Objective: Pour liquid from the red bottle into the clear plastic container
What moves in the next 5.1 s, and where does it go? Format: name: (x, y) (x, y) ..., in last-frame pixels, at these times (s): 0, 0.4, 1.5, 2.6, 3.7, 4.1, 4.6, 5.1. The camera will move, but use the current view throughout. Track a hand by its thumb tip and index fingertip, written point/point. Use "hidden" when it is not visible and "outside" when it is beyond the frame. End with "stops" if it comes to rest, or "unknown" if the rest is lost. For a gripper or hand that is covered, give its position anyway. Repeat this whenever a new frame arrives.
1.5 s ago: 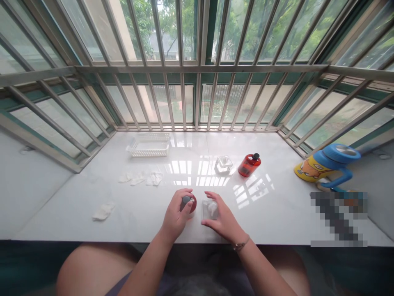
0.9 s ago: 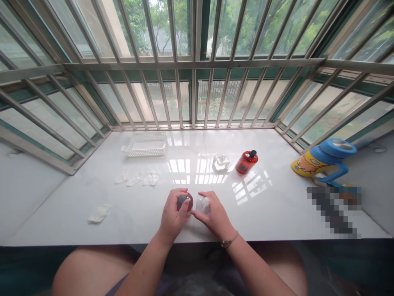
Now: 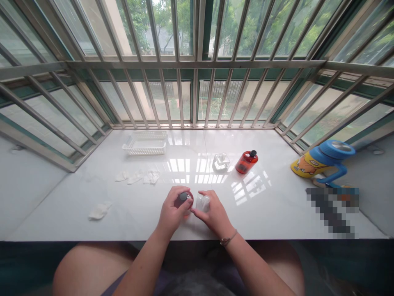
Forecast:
small black bottle cap: (183, 197) (183, 197) (183, 196) (183, 195) (182, 197) (182, 197) (165, 192) (147, 202)
left hand: (191, 199)/(186, 193) (190, 198)/(186, 189) (183, 201)/(187, 191) (190, 195)/(185, 193) (187, 199)/(185, 192) (187, 198)/(186, 192) (169, 193)/(168, 185) (149, 204)/(146, 199)

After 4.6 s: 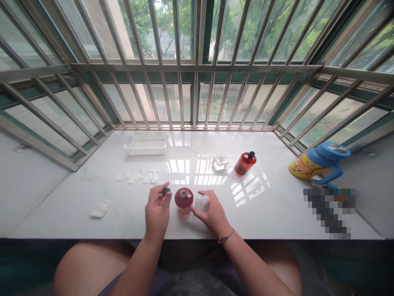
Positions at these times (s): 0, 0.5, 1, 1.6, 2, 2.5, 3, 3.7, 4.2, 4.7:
red plastic bottle: (184, 200) (184, 200) (184, 200) (186, 198) (174, 192) stops
small black bottle cap: (166, 191) (147, 202) stops
clear square plastic container: (201, 203) (202, 203) (202, 203) (204, 212) (204, 213) (204, 218) stops
white pump dispenser top: (205, 199) (205, 200) (205, 200) (207, 209) (207, 210) (205, 214) stops
left hand: (169, 192)/(168, 184) (150, 203)/(147, 198) (150, 207)/(149, 206) (190, 202)/(185, 187) (180, 196)/(170, 180) (200, 224)/(207, 209) (200, 220)/(207, 214) (207, 218)/(205, 216) (204, 227)/(204, 210) (205, 225)/(202, 210)
right hand: (193, 208)/(198, 193) (194, 208)/(199, 193) (194, 208)/(199, 193) (195, 220)/(199, 201) (195, 225)/(200, 201) (198, 227)/(202, 201) (198, 226)/(202, 203) (199, 225)/(202, 203) (193, 227)/(202, 202) (194, 227)/(202, 203)

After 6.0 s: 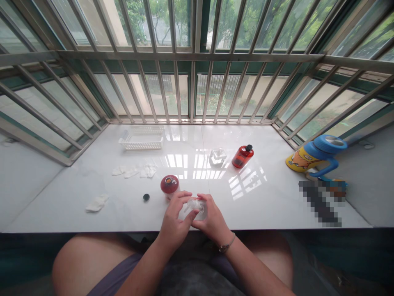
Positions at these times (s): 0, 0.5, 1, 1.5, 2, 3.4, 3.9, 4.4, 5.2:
red plastic bottle: (170, 186) (170, 186) (170, 186) (170, 186) (170, 186) (178, 202) (179, 204) (180, 204) (175, 204)
clear square plastic container: (198, 210) (199, 210) (198, 210) (198, 211) (200, 211) (204, 210) (202, 215) (201, 217) (205, 201)
white pump dispenser top: (194, 205) (187, 206) (137, 168) (141, 169) (146, 171) stops
left hand: (196, 209)/(194, 201) (190, 211)/(190, 201) (136, 170)/(137, 164) (146, 167)/(149, 165) (176, 197)/(170, 173) (183, 209)/(175, 191) (181, 209)/(176, 192) (182, 210)/(177, 193) (181, 214)/(169, 191)
right hand: (191, 220)/(198, 197) (190, 219)/(198, 197) (190, 220)/(197, 199) (189, 220)/(197, 199) (196, 222)/(200, 197) (197, 220)/(203, 197) (196, 236)/(205, 200) (196, 239)/(205, 201) (198, 223)/(209, 189)

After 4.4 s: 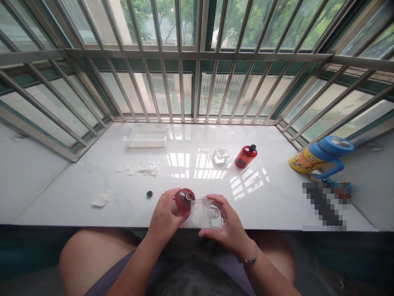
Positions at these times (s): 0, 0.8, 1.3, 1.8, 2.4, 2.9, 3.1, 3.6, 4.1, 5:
red plastic bottle: (183, 201) (179, 201) (202, 254) (222, 230) (235, 214) (227, 211) (222, 211) (223, 212) (225, 210) (225, 209)
clear square plastic container: (206, 214) (209, 199) (209, 199) (209, 199) (208, 200) (197, 207) (194, 210) (193, 213) (194, 214) (195, 216)
left hand: (185, 207)/(180, 190) (184, 211)/(173, 188) (200, 293)/(207, 226) (195, 221)/(192, 187) (207, 210)/(205, 188) (199, 220)/(194, 194) (197, 224)/(194, 196) (200, 229)/(197, 198) (201, 229)/(198, 199) (201, 231)/(198, 202)
right hand: (199, 236)/(208, 198) (201, 220)/(212, 187) outside/(184, 237) unknown

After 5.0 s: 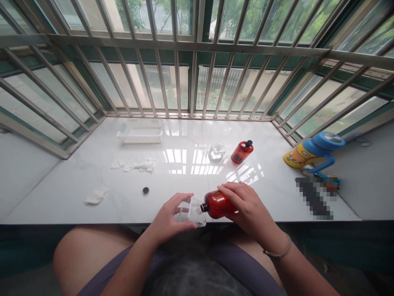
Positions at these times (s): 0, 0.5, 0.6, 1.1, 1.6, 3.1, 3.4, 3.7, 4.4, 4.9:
right hand: (229, 204)/(218, 188) (230, 205)/(217, 188) (230, 204)/(217, 188) (230, 204)/(216, 188) (230, 204)/(216, 188) (234, 201)/(220, 187) stops

